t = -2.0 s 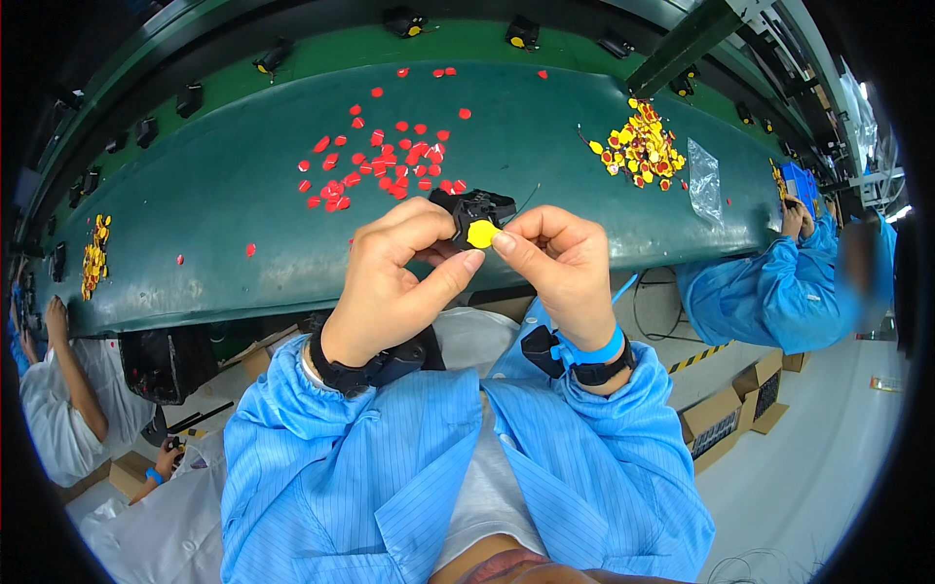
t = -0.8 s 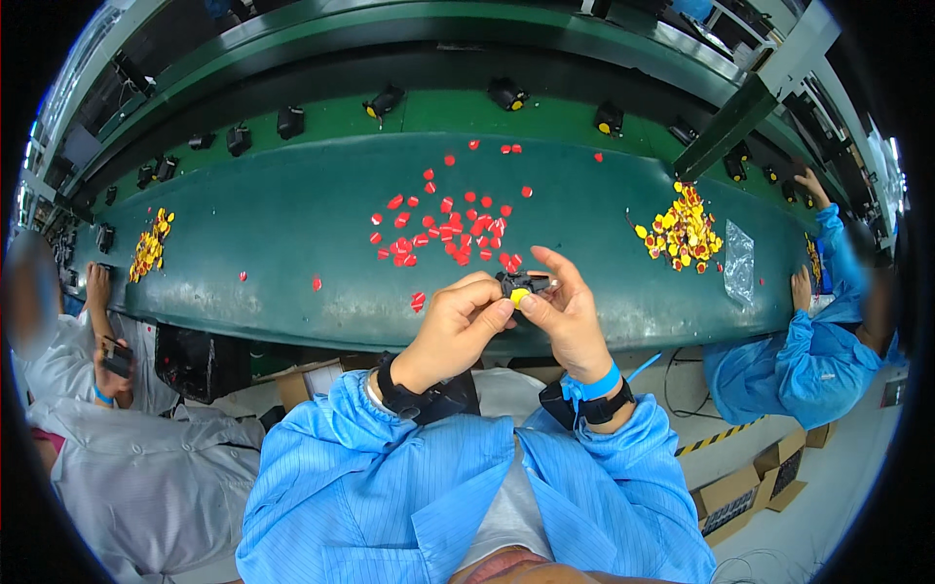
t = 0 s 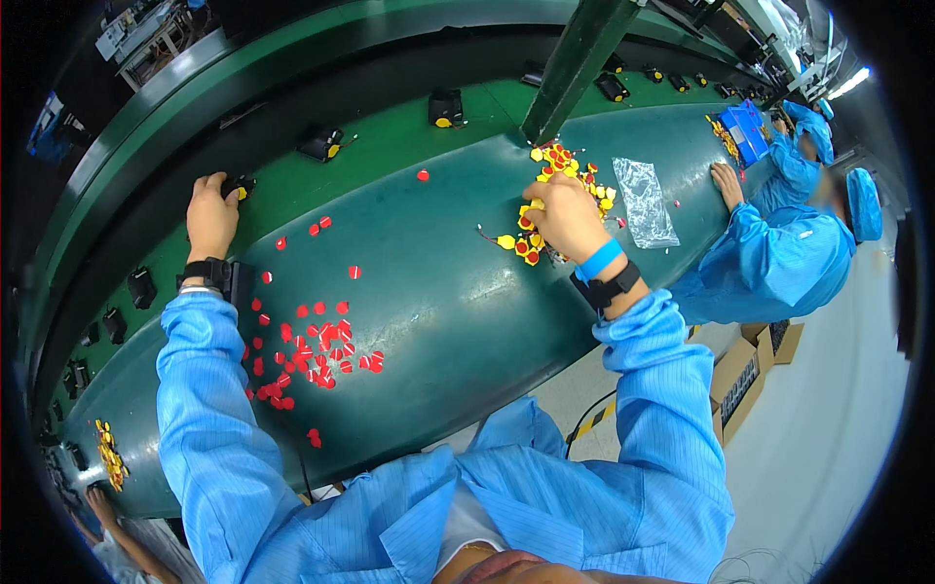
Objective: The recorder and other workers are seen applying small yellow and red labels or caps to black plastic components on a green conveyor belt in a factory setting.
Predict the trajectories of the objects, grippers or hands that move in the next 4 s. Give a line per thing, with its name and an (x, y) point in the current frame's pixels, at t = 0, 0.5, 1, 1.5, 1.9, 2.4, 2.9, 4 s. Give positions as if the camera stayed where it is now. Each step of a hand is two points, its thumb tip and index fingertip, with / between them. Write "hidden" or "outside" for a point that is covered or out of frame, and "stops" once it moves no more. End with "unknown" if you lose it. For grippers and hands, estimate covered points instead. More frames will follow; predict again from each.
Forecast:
black plastic housing: (234, 187) (219, 213) stops
yellow round cap: (241, 193) (228, 218) stops
left hand: (232, 188)/(223, 175) (325, 474)/(331, 472) (373, 517)/(370, 518) (372, 509)/(371, 509) (377, 521)/(376, 519) (361, 526)/(360, 523) (362, 536)/(360, 530) (388, 382)/(395, 384)
right hand: (534, 212)/(534, 197) (528, 211)/(536, 208) (538, 202)/(536, 190) (545, 323)/(543, 318) (529, 330)/(529, 324) (526, 357)/(529, 353) (506, 358)/(510, 350) (525, 196)/(529, 194)

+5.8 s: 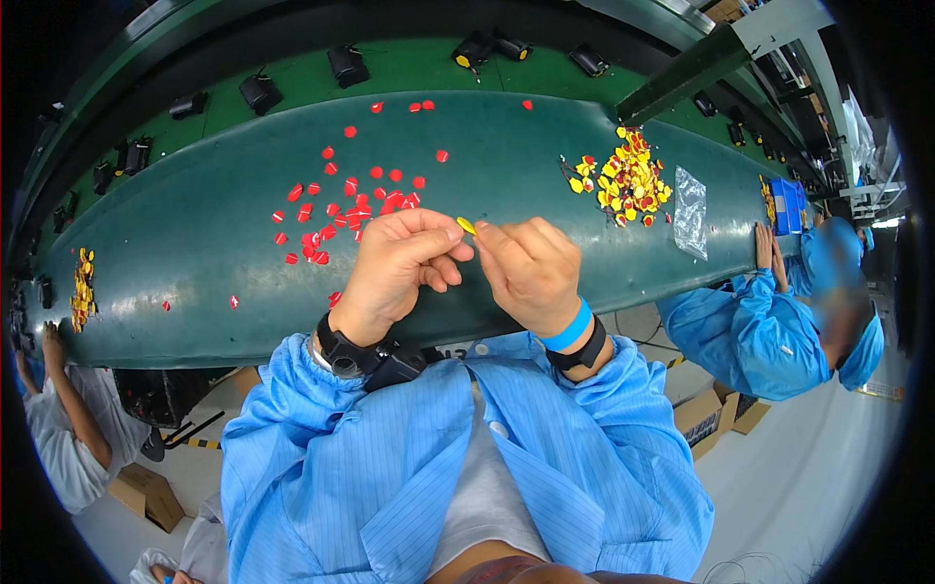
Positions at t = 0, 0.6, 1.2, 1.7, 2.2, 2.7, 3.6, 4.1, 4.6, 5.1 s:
black plastic housing: (260, 93) (260, 93) (260, 93) (260, 93) (303, 86) (312, 81) (406, 153) (465, 229) (449, 226) (477, 225)
yellow round cap: (466, 226) (457, 244) (569, 245) (587, 242) (522, 227) (516, 226) (533, 242) (486, 269) (526, 265) (494, 241)
left hand: (451, 229)/(459, 230) (454, 239)/(457, 231) (404, 254)/(406, 248) (327, 155)/(331, 151) (321, 78)/(322, 57) (327, 85)/(330, 48) (420, 188)/(420, 99) (455, 259)/(459, 178) (448, 271)/(438, 245) (474, 268)/(462, 248)
right hand: (483, 243)/(483, 227) (484, 245)/(474, 254) (583, 251)/(571, 257) (599, 246)/(591, 254) (536, 237)/(529, 241) (528, 231)/(521, 238) (543, 242)/(537, 245) (499, 267)/(495, 269) (533, 273)/(531, 271) (507, 249)/(504, 253)

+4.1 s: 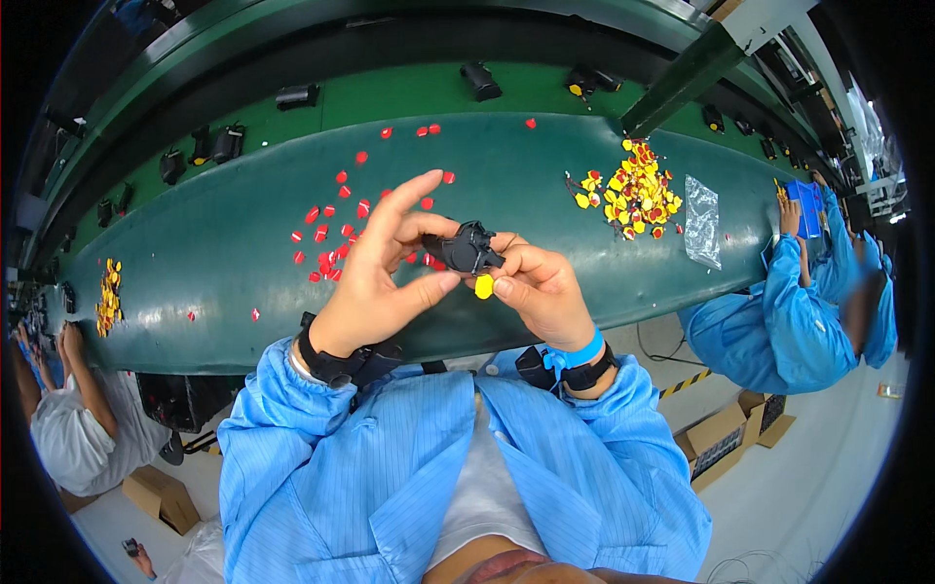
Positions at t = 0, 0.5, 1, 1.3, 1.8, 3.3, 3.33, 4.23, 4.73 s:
black plastic housing: (467, 248) (442, 254) (452, 252) (442, 265) (394, 296) (409, 87) (418, 82) (528, 69) (528, 69)
yellow round cap: (484, 286) (520, 282) (487, 260) (476, 256) (428, 302) hidden hidden (525, 77) (525, 77)
yellow round cap: hidden hidden hidden hidden hidden hidden hidden (589, 131) (474, 219)
left hand: (450, 277)/(451, 201) (446, 289)/(435, 265) (470, 286)/(458, 267) (455, 286)/(438, 284) (407, 322)/(399, 318) (427, 142)/(417, 132) (424, 114)/(416, 105) (478, 131)/(480, 133) (462, 199)/(465, 190)
right hand: (496, 284)/(492, 286) (527, 289)/(524, 288) (503, 267)/(501, 270) (486, 264)/(492, 273) (440, 309)/(447, 313) (575, 226)/(575, 210) (599, 214)/(600, 202) (583, 143)/(599, 145) (491, 247)/(500, 234)

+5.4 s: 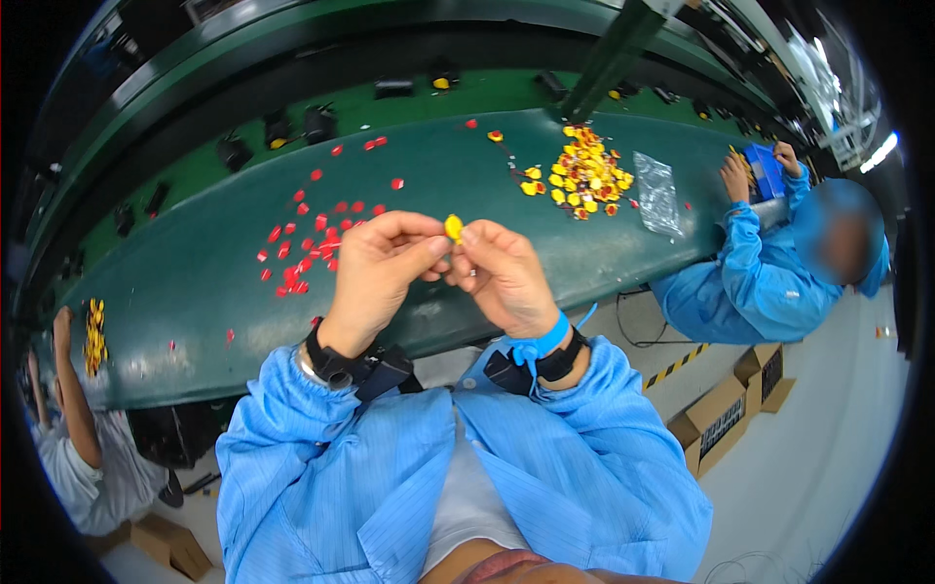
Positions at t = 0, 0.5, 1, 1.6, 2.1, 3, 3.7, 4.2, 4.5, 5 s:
black plastic housing: (393, 88) (393, 88) (393, 88) (393, 88) (447, 82) (450, 207) (427, 249) (449, 244) (449, 259) (449, 286)
yellow round cap: (453, 228) (448, 253) (514, 226) (535, 228) (519, 240) (494, 193) (487, 232) (466, 260) (471, 275) (454, 302)
left hand: (439, 239)/(441, 227) (391, 232)/(393, 223) (364, 264)/(356, 260) (420, 172)/(432, 155) (421, 99)/(446, 74) (437, 234)/(473, 200) (396, 275)/(409, 266) (441, 257)/(442, 221) (436, 278)/(440, 239) (425, 301)/(458, 269)
right hand: (470, 230)/(460, 243) (459, 254)/(460, 271) (527, 226)/(524, 240) (548, 229)/(542, 240) (533, 240)/(527, 251) (511, 203)/(497, 202) (499, 238)/(489, 241) (477, 267)/(469, 271) (481, 281)/(484, 288) (465, 303)/(475, 310)

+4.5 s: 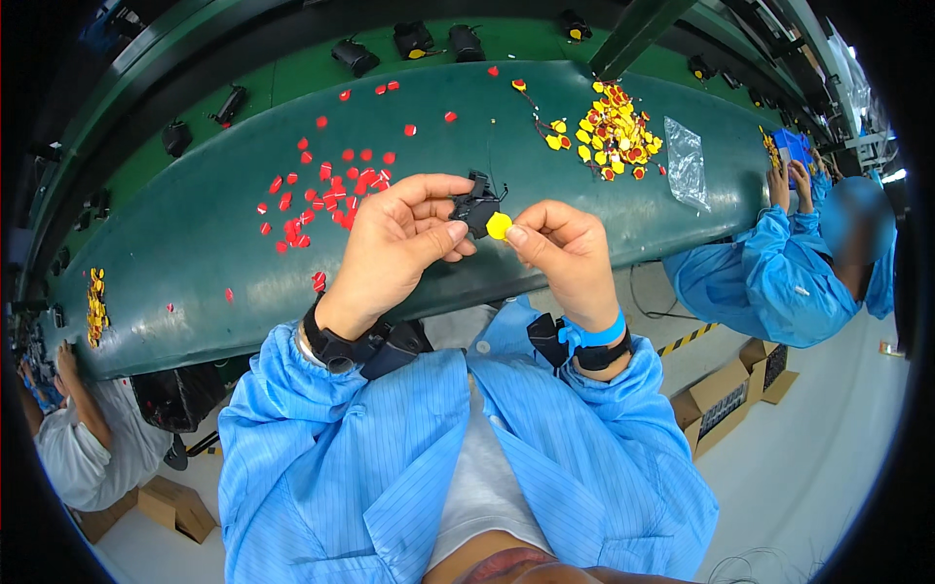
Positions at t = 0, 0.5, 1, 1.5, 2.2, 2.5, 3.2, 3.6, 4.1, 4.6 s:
black plastic housing: (476, 206) (474, 236) (471, 234) (467, 235) (466, 223) (475, 224) (460, 216) (395, 38) (406, 21) (430, 28)
yellow round cap: (500, 225) (475, 254) (469, 250) (467, 251) (467, 249) (471, 257) (463, 240) (395, 68) (413, 52) (429, 39)
left hand: (462, 225)/(467, 183) (448, 250)/(486, 218) (452, 246)/(486, 214) (451, 255)/(484, 224) (464, 251)/(472, 210) (464, 257)/(470, 197) (445, 243)/(455, 195) (378, 65)/(393, 44) (408, 29)/(413, 17) (449, 121)/(453, 139)
right hand: (511, 231)/(512, 239) (490, 255)/(500, 263) (485, 251)/(496, 262) (483, 252)/(493, 261) (464, 260)/(483, 183) (470, 261)/(501, 177) (452, 250)/(479, 174) (495, 198)/(512, 153) (543, 118)/(551, 111) (506, 109)/(506, 106)

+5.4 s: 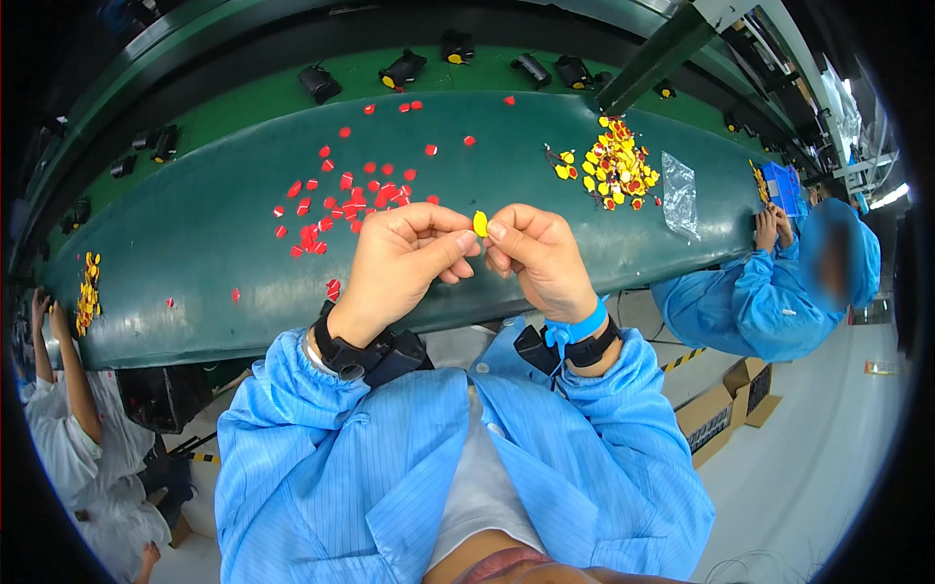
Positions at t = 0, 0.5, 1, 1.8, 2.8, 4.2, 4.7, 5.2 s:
black plastic housing: (320, 83) (320, 83) (320, 83) (320, 83) (402, 79) (468, 210) (464, 213) (480, 216)
yellow round cap: (479, 223) (481, 238) (417, 252) (548, 247) (566, 231) (474, 238) (462, 243) (468, 251)
left hand: (466, 233)/(472, 228) (465, 243)/(469, 248) (401, 263)/(403, 266) (336, 216)/(334, 220) (392, 66)/(381, 84) (457, 260)/(449, 243) (460, 252)/(443, 253) (459, 255)/(451, 257)
right hand: (495, 226)/(492, 240) (493, 230)/(496, 246) (433, 240)/(438, 247) (552, 261)/(557, 267) (572, 236)/(573, 244) (489, 240)/(495, 247) (472, 247)/(486, 213) (467, 246)/(480, 187)

